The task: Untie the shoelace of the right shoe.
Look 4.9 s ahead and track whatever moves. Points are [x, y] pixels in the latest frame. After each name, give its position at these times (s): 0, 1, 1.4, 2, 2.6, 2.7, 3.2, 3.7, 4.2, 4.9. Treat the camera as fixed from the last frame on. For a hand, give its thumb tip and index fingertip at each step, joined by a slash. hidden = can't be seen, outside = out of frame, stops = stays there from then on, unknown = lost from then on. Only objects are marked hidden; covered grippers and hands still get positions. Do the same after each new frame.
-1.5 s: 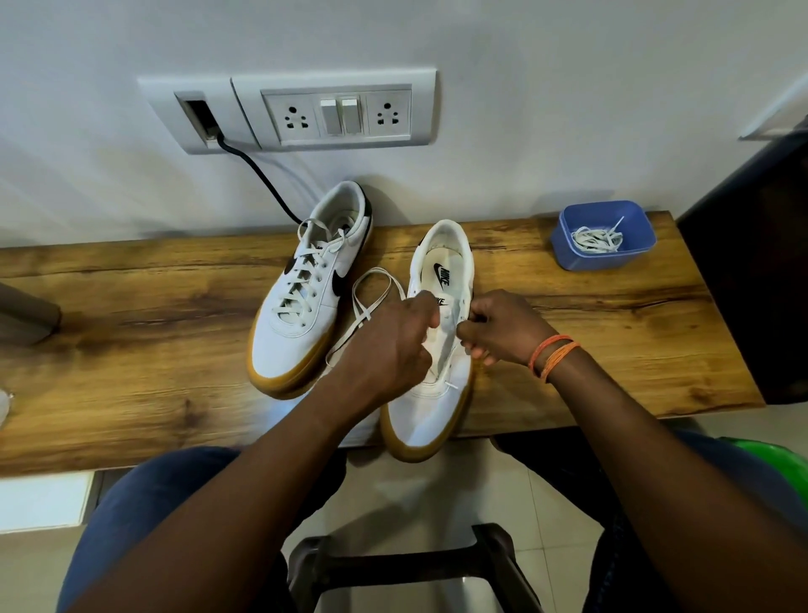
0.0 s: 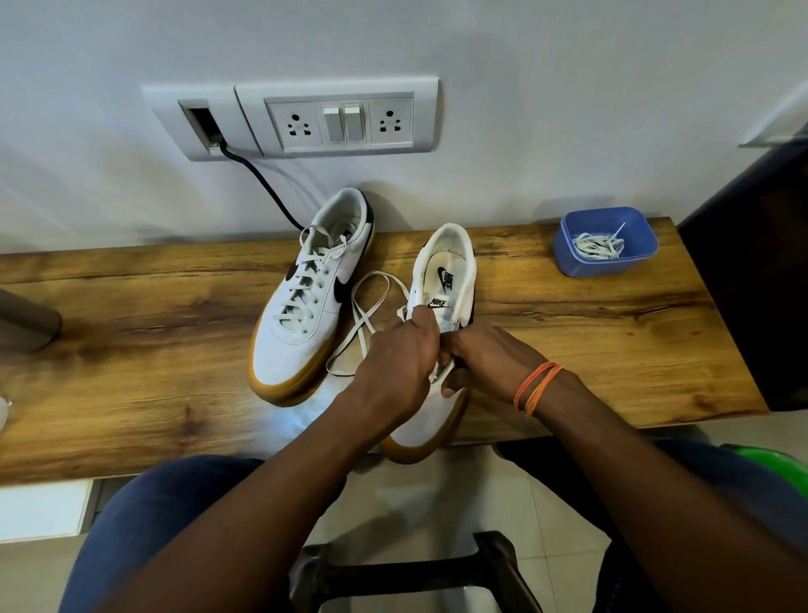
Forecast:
white shoelace: [369, 316] [403, 338] [410, 323] [413, 353] [476, 346] [478, 346] [498, 334] [491, 333] [497, 345] [505, 338]
left hand: [417, 352]/[428, 327] [418, 308]/[421, 295] [401, 321]/[413, 306] [445, 286]/[453, 266] [402, 351]/[436, 301] [401, 358]/[435, 312] [420, 354]/[437, 343] [429, 365]/[449, 348] [424, 358]/[446, 351] [429, 355]/[448, 348]
right hand: [443, 389]/[444, 371] [421, 325]/[429, 318] [511, 291]/[509, 298] [410, 389]/[401, 390] [517, 346]/[505, 333] [498, 322]/[494, 328] [448, 375]/[443, 382] [471, 362]/[464, 349] [513, 347]/[504, 350] [529, 326]/[517, 332]

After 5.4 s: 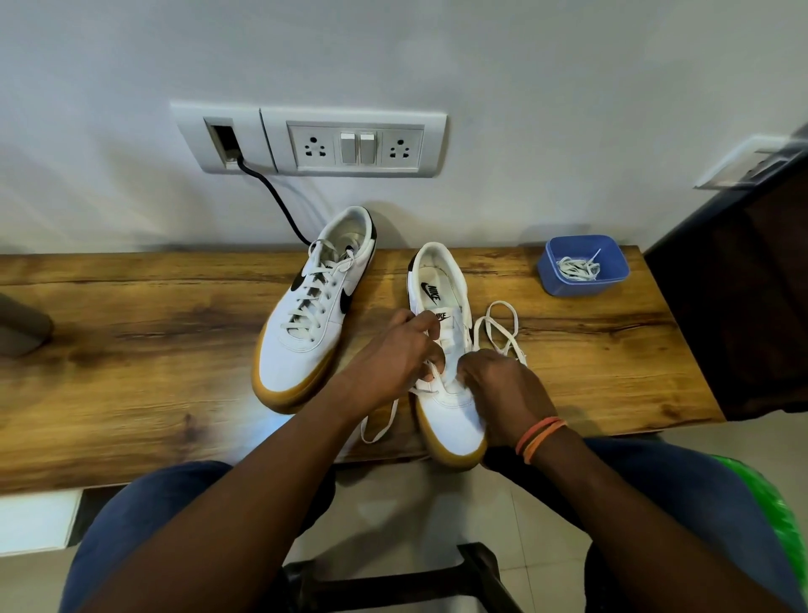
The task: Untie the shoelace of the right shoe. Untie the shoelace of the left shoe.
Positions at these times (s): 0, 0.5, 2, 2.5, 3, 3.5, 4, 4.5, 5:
white Nike sneaker with gum sole: [448, 356] [448, 357] [449, 356] [448, 356] [449, 355] [450, 355] [463, 320] [469, 306] [466, 301]
white Nike sneaker with gum sole: [313, 310] [313, 310] [313, 310] [313, 310] [313, 310] [313, 310] [313, 310] [331, 315] [397, 375]
white shoelace: [497, 341] [502, 348] [500, 333] [504, 340] [503, 345] [518, 333] [532, 334] stops
left hand: [431, 365]/[449, 359] [434, 368]/[451, 359] [431, 369]/[448, 358] [434, 400]/[452, 371] [438, 390]/[450, 367] [440, 397]/[410, 326] [441, 359]/[447, 313] [362, 348]/[299, 300] [434, 421]/[366, 372]
right hand: [476, 382]/[463, 380] [453, 385]/[443, 378] [472, 364]/[470, 367] [481, 359]/[476, 363] [523, 348]/[514, 348] [487, 354]/[489, 355] [440, 378]/[489, 316] [443, 364]/[496, 308] [435, 410]/[446, 369]

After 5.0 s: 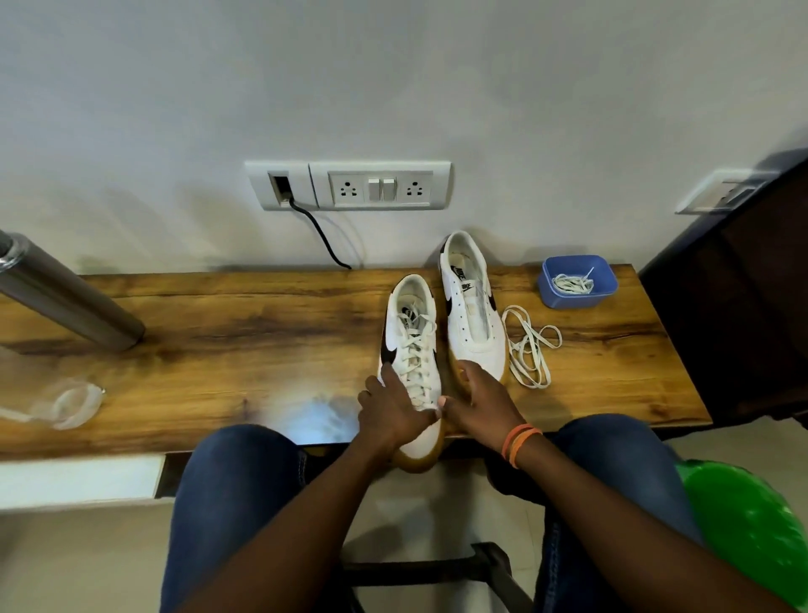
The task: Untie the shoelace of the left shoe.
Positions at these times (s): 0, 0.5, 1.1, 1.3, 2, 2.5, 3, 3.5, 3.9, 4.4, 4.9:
left hand: [442, 407]/[386, 368] [404, 319]/[393, 314] [322, 267]/[329, 281] [335, 286]/[345, 296] [417, 331]/[424, 334] [413, 333]/[413, 338] [424, 339]/[424, 330] [357, 321]/[357, 327] [417, 330]/[420, 333] [396, 312]/[397, 291] [360, 306]/[360, 310]
right hand: [441, 394]/[451, 364] [431, 321]/[434, 331] [509, 265]/[506, 282] [496, 265]/[492, 281] [456, 287]/[455, 290] [433, 322]/[424, 329] [433, 321]/[419, 324] [436, 320]/[424, 326] stops

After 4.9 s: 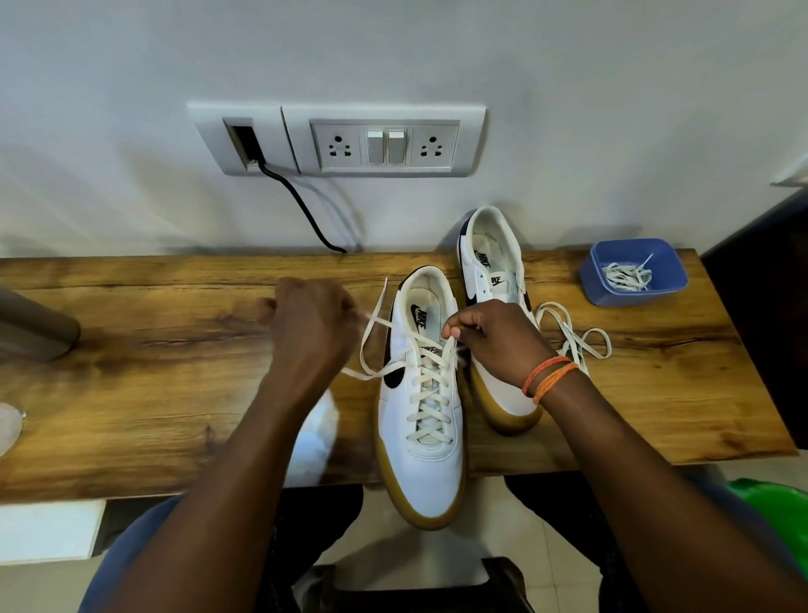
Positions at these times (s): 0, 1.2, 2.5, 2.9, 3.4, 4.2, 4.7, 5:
white shoelace: [423, 373] [417, 382] [424, 380] [420, 387] [420, 387] [429, 386] [421, 391] [418, 396]
left hand: [355, 309]/[355, 315] [323, 340]/[327, 334] [396, 335]/[414, 332] [398, 338]/[413, 334] [397, 339]/[415, 336] [398, 338]/[415, 332] [405, 339]/[421, 332] [411, 344]/[421, 337]
right hand: [459, 327]/[443, 336] [444, 348]/[433, 332] [490, 352]/[494, 350] [426, 350]/[429, 362] [429, 354]/[429, 342] [546, 328]/[538, 339] [450, 355]/[445, 343] [426, 376]/[423, 370]

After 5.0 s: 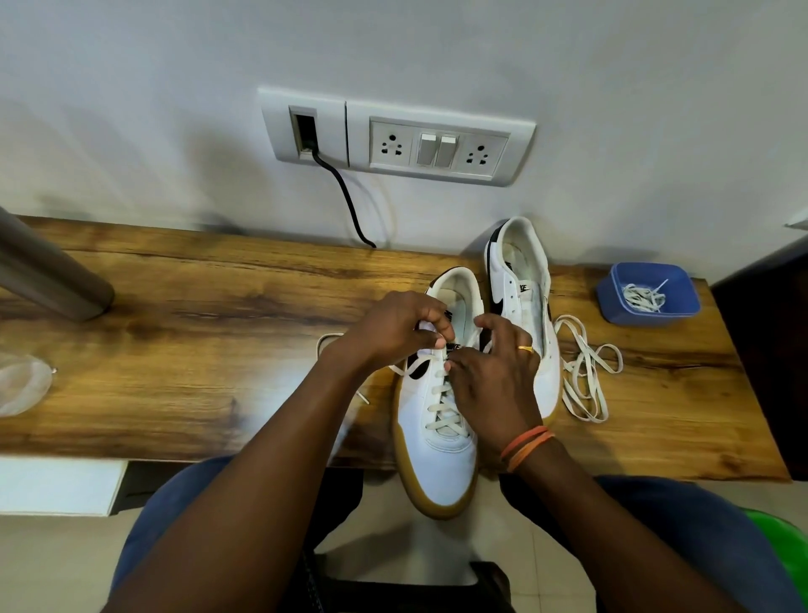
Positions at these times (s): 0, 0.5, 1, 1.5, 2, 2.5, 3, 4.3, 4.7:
white shoelace: [443, 389] [452, 382] [450, 386] [447, 389] [450, 386] [456, 385] [448, 389] [461, 388] [449, 397]
right hand: [453, 370]/[450, 365] [485, 379]/[486, 380] [478, 366]/[474, 371] [459, 376]/[456, 372] [473, 378]/[481, 359] [520, 394]/[511, 379] [466, 389]/[461, 373] [516, 390]/[508, 375] [462, 384]/[458, 373]

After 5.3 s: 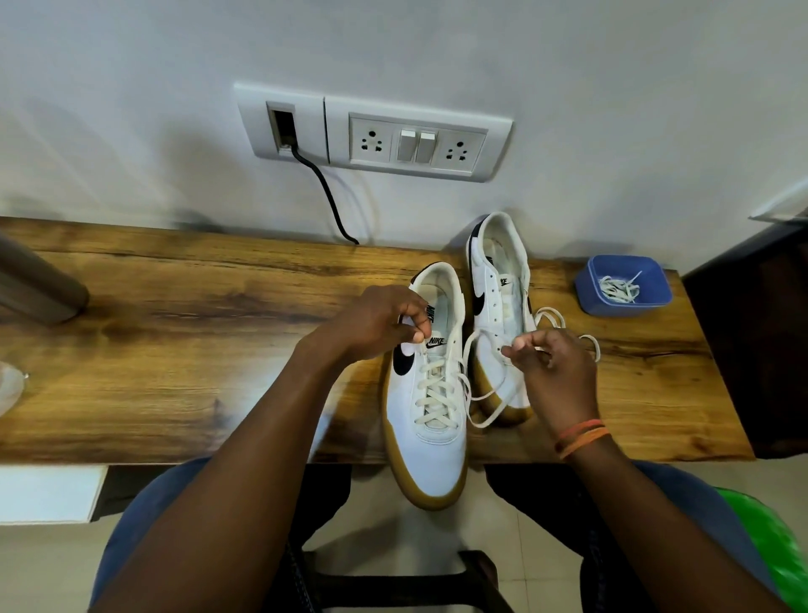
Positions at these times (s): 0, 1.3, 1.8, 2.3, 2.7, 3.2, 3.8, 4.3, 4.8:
white shoelace: [456, 386] [445, 388] [441, 381] [439, 383] [438, 385] [438, 385] [436, 386] [431, 388] [436, 403]
left hand: [419, 336]/[429, 333] [451, 357]/[444, 345] [382, 332]/[366, 333] [427, 328]/[423, 322] [425, 323]/[422, 298] [396, 313]/[384, 317] [434, 335]/[426, 332] [351, 324]/[343, 324] [433, 364]/[434, 366]
right hand: [518, 341]/[516, 349] [452, 321]/[446, 321] [449, 325]/[452, 328] [448, 326]/[453, 329] [447, 326]/[453, 331] [454, 327]/[455, 334] [458, 329]/[459, 336] [461, 328]/[460, 333] [453, 328]/[451, 333]

